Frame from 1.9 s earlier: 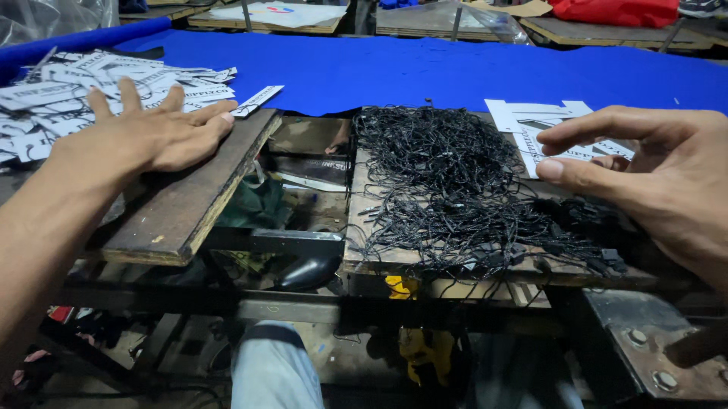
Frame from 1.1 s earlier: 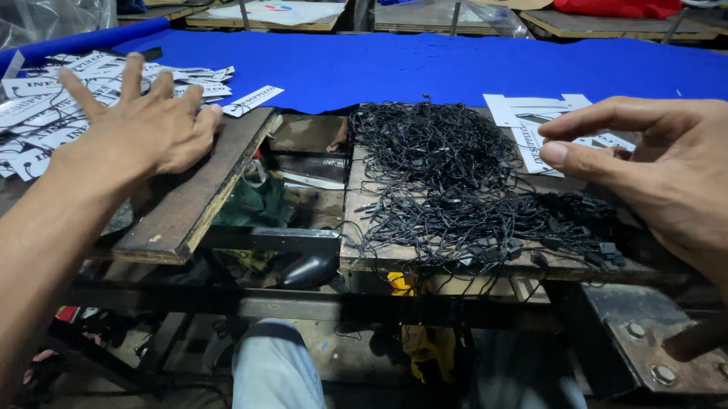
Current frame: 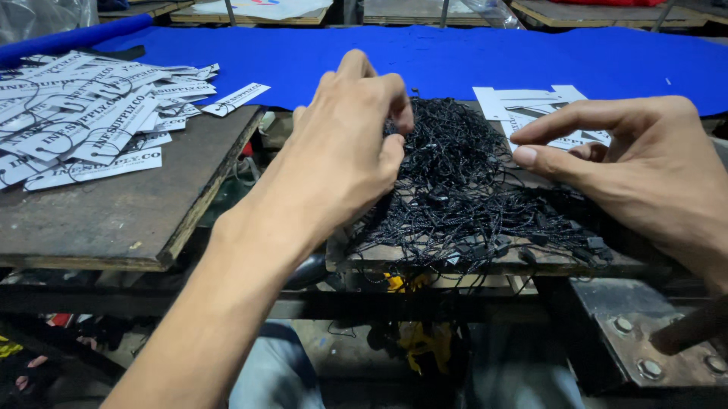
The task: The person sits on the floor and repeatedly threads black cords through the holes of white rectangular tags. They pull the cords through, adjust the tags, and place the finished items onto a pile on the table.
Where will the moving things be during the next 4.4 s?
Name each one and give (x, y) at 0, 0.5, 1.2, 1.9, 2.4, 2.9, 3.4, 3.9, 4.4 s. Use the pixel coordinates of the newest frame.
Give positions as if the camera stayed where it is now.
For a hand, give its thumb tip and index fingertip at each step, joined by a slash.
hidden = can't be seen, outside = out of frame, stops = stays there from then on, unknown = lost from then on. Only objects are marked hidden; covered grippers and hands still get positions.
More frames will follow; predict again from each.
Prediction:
black cord with fastener: (406, 134) (425, 146) (443, 127) (453, 135) (452, 121) (452, 133) (464, 141) (444, 135) (432, 153)
left hand: (388, 136)/(402, 139) (409, 144)/(416, 154) (426, 130)/(449, 134) (411, 142)/(435, 145) (393, 114)/(415, 117) (387, 123)/(400, 127) (412, 148)/(430, 155) (381, 130)/(403, 125) (376, 159)/(393, 140)
right hand: (519, 156)/(514, 141) (486, 152)/(477, 134) (441, 134)/(439, 120) (472, 120)/(482, 129) (489, 141)/(484, 128) (500, 146)/(503, 120) (503, 148)/(508, 123) (498, 152)/(503, 126) (483, 162)/(483, 139)

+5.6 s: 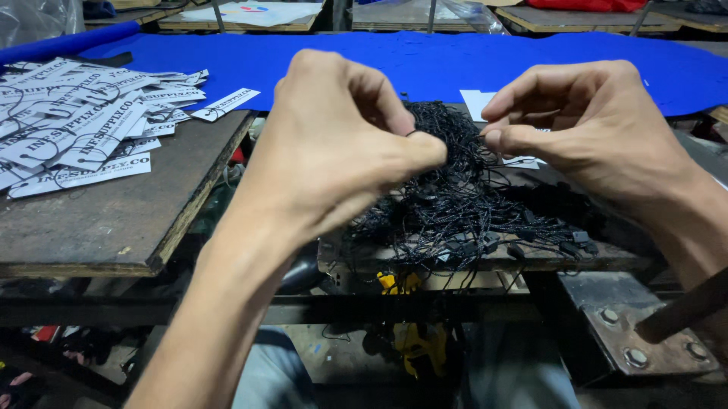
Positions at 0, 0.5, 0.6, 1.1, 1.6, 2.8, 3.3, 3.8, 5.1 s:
black cord with fastener: (457, 136) (450, 119) (445, 118) (480, 138) (485, 139) (451, 136) stops
white printed tag: hidden hidden hidden hidden hidden (551, 159) (562, 156) (573, 160) (638, 172)
left hand: (427, 151)/(414, 164) (392, 132)/(388, 140) (374, 130)/(377, 141) (426, 191)/(395, 136) (498, 140)/(488, 129) (439, 130)/(452, 142) (441, 131)/(454, 142) (439, 132)/(454, 144) (442, 137)/(458, 148)
right hand: (480, 141)/(485, 121) (503, 122)/(509, 99) (501, 126)/(507, 104) (493, 138)/(497, 114) (490, 137)/(498, 110) (526, 139)/(529, 137) (536, 142)/(556, 143) (534, 154)/(556, 146) (512, 158)/(520, 119)

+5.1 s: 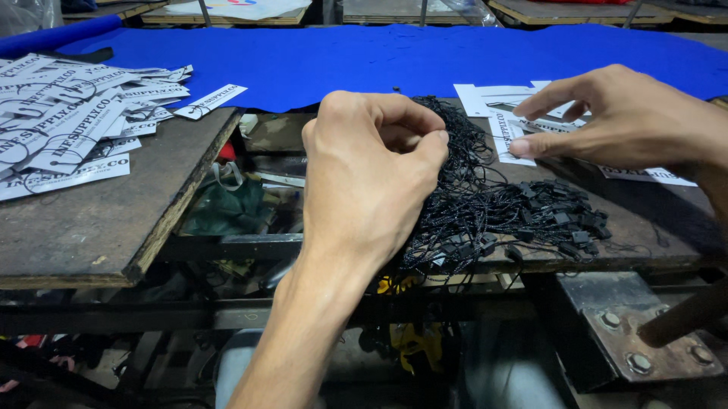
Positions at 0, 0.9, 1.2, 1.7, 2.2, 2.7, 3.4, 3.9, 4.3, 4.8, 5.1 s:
white printed tag: hidden hidden hidden (545, 116) (546, 123) (530, 104) (516, 113) (520, 134) (522, 129) (520, 139) (524, 144)
black cord with fastener: (446, 137) (447, 140) (448, 138) (447, 139) (448, 139) (447, 140) (448, 139) (449, 133) (461, 113) (475, 116) (476, 113)
left hand: (434, 135)/(451, 147) (436, 136)/(453, 148) (434, 136)/(451, 147) (435, 135)/(452, 147) (437, 137)/(453, 145) (433, 139)/(451, 147) (436, 137)/(452, 147) (441, 128)/(451, 139) (465, 105)/(464, 111) (473, 115)/(483, 123) (472, 109)/(486, 133)
right hand: (507, 155)/(515, 115) (494, 130)/(507, 118) (523, 137)/(520, 100) (521, 127)/(526, 103) (511, 134)/(545, 137) (531, 118)/(540, 115) (536, 105)/(508, 103) (513, 134)/(524, 122) (526, 123)/(506, 103) (517, 136)/(498, 114) (513, 137)/(499, 112)

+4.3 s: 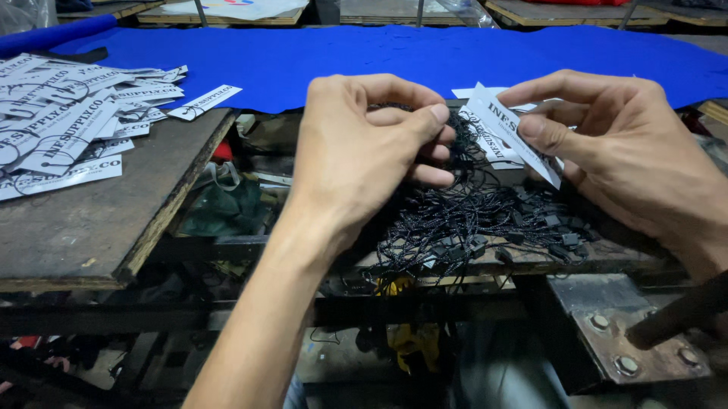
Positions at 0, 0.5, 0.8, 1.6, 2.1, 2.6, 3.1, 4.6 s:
white printed tag: (512, 133) (510, 143) (514, 148) (499, 115) (494, 125) (492, 125) (497, 117) (511, 66)
black cord with fastener: (449, 118) (464, 121) (465, 119) (425, 97) (406, 75) (384, 113) (418, 138) (431, 92)
left hand: (454, 110)/(453, 116) (462, 120)/(472, 128) (460, 115)/(475, 137) (420, 52)/(436, 97) (383, 14)/(405, 29) (376, 36)/(394, 63) (413, 139)/(408, 149) (424, 122)/(408, 87)
right hand: (516, 128)/(496, 107) (506, 140)/(488, 118) (503, 141)/(490, 116) (502, 145)/(497, 100) (496, 154)/(498, 112) (492, 155)/(494, 113) (498, 145)/(501, 106) (518, 91)/(518, 58)

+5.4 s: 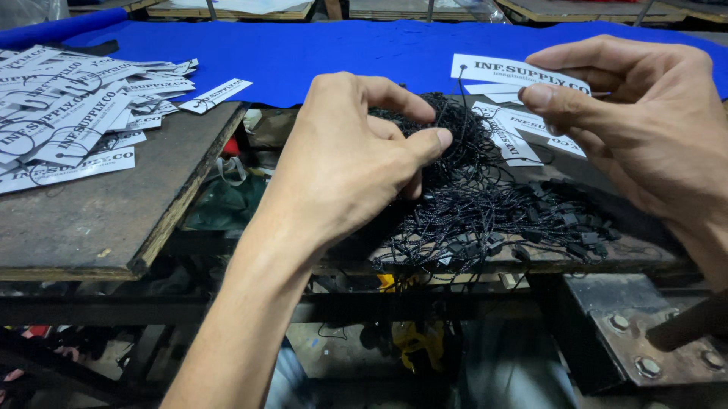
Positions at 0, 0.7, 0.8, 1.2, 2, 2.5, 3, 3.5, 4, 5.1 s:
white printed tag: (521, 76) (519, 58) (514, 64) (521, 58) (519, 64) (516, 78) (501, 99) (513, 96) (528, 140) (533, 100)
black cord with fastener: (461, 108) (460, 73) (462, 75) (450, 84) (450, 95) (445, 124) (451, 138) (460, 142) (466, 148) (495, 110)
left hand: (448, 134)/(439, 132) (462, 70)/(467, 83) (469, 73)/(470, 103) (422, 105)/(430, 142) (450, 125)/(444, 157) (443, 150)/(438, 155) (456, 176)/(457, 167) (462, 168)/(460, 153) (468, 119)/(467, 120) (489, 149)/(488, 175)
right hand: (525, 96)/(528, 69) (530, 84)/(526, 59) (525, 89)/(519, 65) (540, 82)/(534, 56) (528, 87)/(524, 63) (516, 105)/(522, 78) (501, 122)/(497, 100) (555, 116)/(518, 95) (554, 167)/(519, 129) (527, 126)/(537, 88)

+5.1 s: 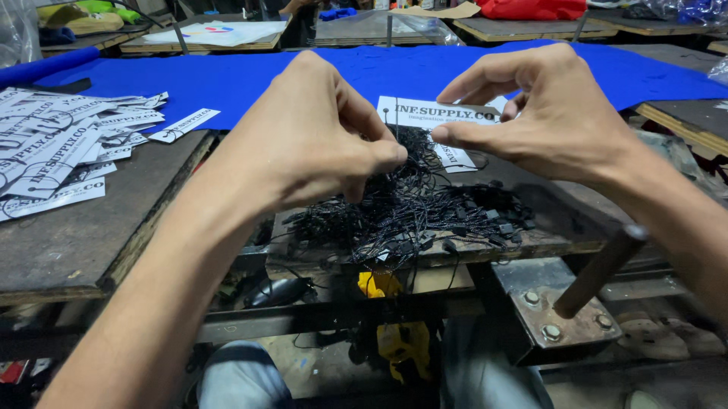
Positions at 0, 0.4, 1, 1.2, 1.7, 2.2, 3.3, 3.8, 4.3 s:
white printed tag: (438, 116) (408, 98) (398, 146) (396, 150) (403, 133) (400, 130) (377, 118) (82, 114) hidden
black cord with fastener: (395, 127) (380, 120) (363, 155) (354, 158) (354, 136) (361, 129) (337, 129) hidden hidden
left hand: (393, 158)/(398, 179) (384, 168)/(382, 180) (357, 140)/(359, 139) (350, 139)/(350, 140) (312, 122)/(337, 129) (355, 120)/(369, 127) (347, 115)/(332, 89) (30, 112)/(40, 86) outside/(2, 124)
right hand: (434, 137)/(443, 107) (417, 123)/(415, 107) (415, 167)/(396, 138) (414, 169)/(395, 137) (410, 162)/(403, 119) (396, 162)/(396, 115) (391, 149)/(382, 102) (459, 119)/(460, 104) (482, 117)/(484, 111)

